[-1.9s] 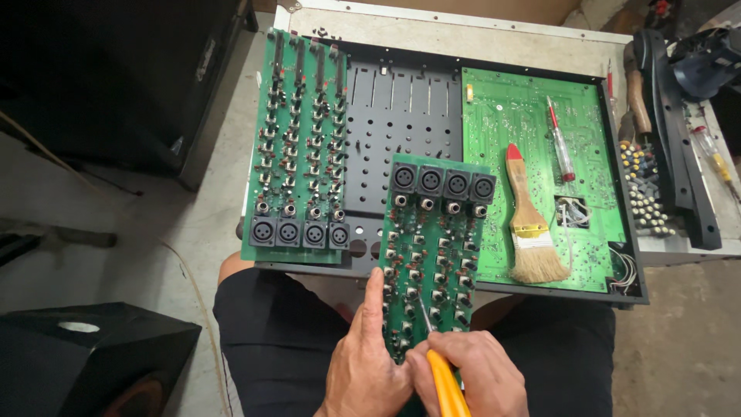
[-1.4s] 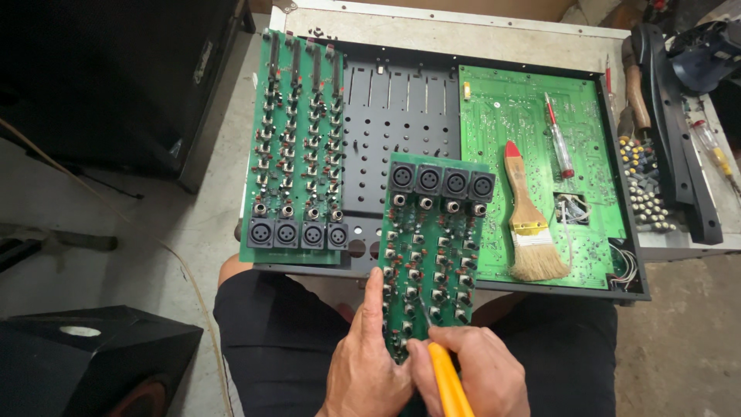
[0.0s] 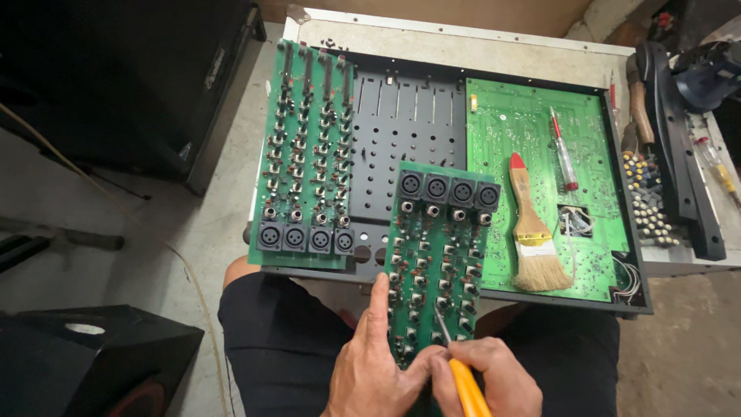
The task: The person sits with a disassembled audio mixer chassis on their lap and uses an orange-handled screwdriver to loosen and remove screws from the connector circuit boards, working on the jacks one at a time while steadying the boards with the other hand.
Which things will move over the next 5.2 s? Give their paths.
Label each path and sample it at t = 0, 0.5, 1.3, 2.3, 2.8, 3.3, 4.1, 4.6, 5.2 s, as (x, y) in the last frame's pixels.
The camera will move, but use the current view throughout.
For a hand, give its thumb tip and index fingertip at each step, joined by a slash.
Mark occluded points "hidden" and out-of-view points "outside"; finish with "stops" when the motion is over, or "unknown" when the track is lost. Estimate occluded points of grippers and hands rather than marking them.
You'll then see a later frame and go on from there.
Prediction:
orange-handled screwdriver: (463, 378) (451, 377) (486, 369) (479, 381) (484, 365) (490, 369) (508, 357) (506, 353) (491, 377)
green circuit board with four black XLR jacks: (437, 285) (435, 285) (429, 290) (426, 278) (437, 273) (442, 271) (459, 268) (459, 268) (444, 272)
left hand: (435, 353)/(372, 273) (429, 352)/(372, 274) (430, 350)/(369, 271) (398, 301)/(381, 290) (405, 300)/(387, 290) (402, 306)/(390, 296) (418, 312)/(404, 305) (422, 312)/(406, 305) (407, 314)/(398, 308)
right hand: (432, 351)/(454, 346) (422, 353)/(442, 346) (468, 373)/(485, 340) (450, 385)/(469, 350) (456, 368)/(478, 333) (459, 370)/(484, 338) (485, 360)/(511, 341) (486, 358)/(509, 334) (463, 378)/(488, 349)

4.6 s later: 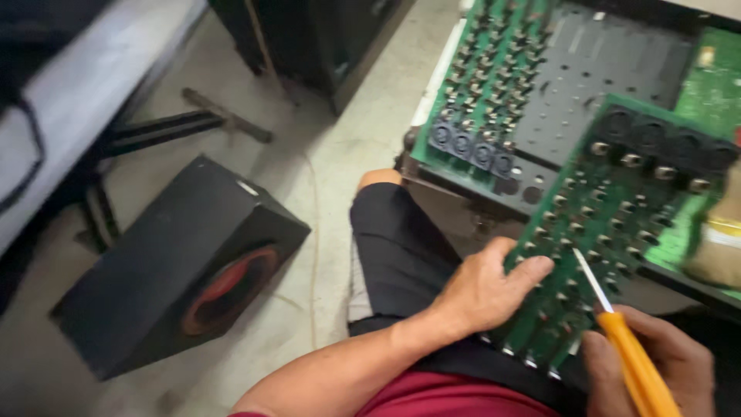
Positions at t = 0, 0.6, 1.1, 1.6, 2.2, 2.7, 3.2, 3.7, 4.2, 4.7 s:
orange-handled screwdriver: (623, 339) (604, 347) (601, 346) (592, 342) (597, 342) (605, 347) (613, 345) (622, 351) stops
green circuit board with four black XLR jacks: (600, 239) (581, 237) (576, 240) (562, 235) (596, 240) stops
left hand: (545, 263)/(521, 257) (526, 261)/(512, 257) (523, 260)/(509, 256) (514, 258)/(502, 253) (413, 244)/(374, 207) unknown
right hand: (595, 335)/(634, 323) (569, 338)/(612, 320) (567, 338)/(610, 321) (558, 335)/(599, 316) (565, 335)/(606, 317) (573, 337)/(613, 316) (582, 334)/(625, 318) (590, 341)/(637, 326) (593, 341)/(643, 326) (594, 338)/(626, 324)

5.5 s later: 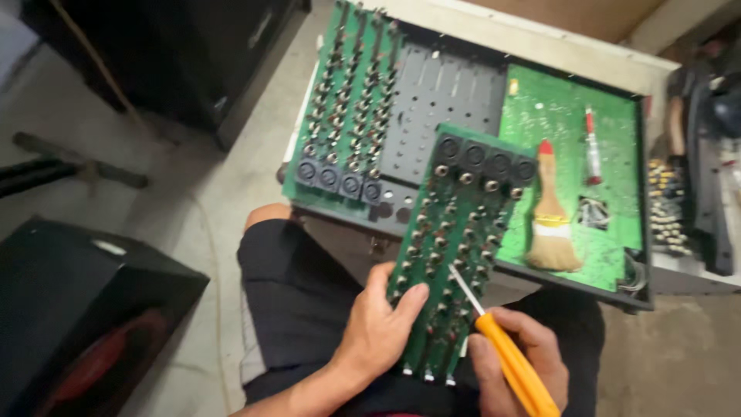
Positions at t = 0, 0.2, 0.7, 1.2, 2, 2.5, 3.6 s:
orange-handled screwdriver: (501, 343) (498, 347) (481, 350) (474, 351) (490, 320) (459, 308) (374, 227)
green circuit board with four black XLR jacks: (457, 254) (454, 255) (463, 256) (457, 250) (454, 253) (463, 250) (442, 238)
left hand: (420, 287)/(404, 271) (420, 289)/(411, 281) (423, 290)/(413, 283) (422, 290)/(412, 283) (429, 301)/(396, 249) (445, 286)/(452, 245) (417, 215)/(405, 201)
right hand: (478, 337)/(502, 315) (471, 338)/(493, 316) (451, 331)/(470, 316) (443, 335)/(460, 311) (458, 301)/(477, 280) (426, 289)/(451, 263) (468, 265)/(492, 238)

